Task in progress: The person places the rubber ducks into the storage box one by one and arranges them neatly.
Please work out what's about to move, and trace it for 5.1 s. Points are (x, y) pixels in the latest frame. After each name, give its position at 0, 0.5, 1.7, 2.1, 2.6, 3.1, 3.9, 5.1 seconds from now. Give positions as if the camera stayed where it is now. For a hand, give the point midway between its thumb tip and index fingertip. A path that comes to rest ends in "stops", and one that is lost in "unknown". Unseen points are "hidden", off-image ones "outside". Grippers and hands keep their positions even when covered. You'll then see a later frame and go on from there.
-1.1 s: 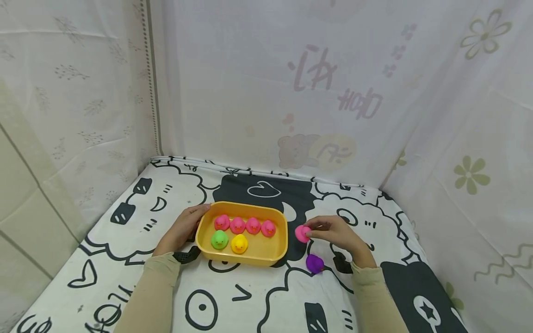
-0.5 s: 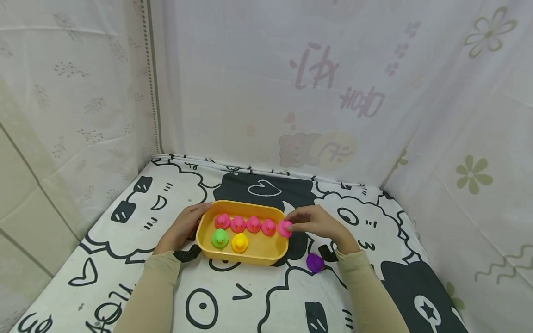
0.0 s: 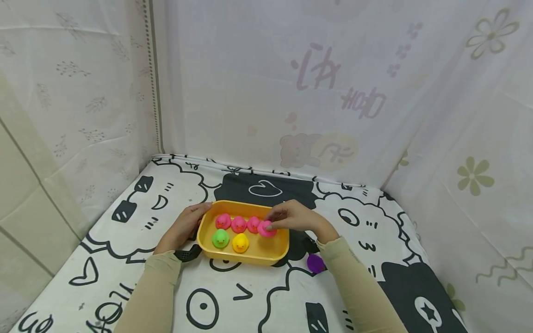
pink rubber duck: (266, 228) (257, 238) (254, 243) stops
right hand: (259, 227) (250, 235) (248, 243) (248, 240) (253, 236) (270, 231) (304, 246) (312, 265)

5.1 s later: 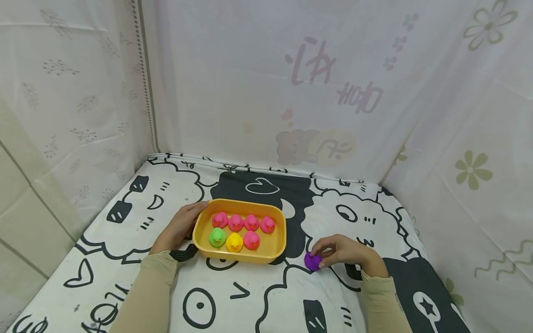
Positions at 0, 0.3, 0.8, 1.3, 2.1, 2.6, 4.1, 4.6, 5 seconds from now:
purple rubber duck: (312, 261) (311, 260) (311, 257) (310, 255) (305, 249) (299, 234) (266, 241) stops
right hand: (310, 263) (308, 261) (309, 256) (308, 254) (303, 247) (297, 232) (259, 243) stops

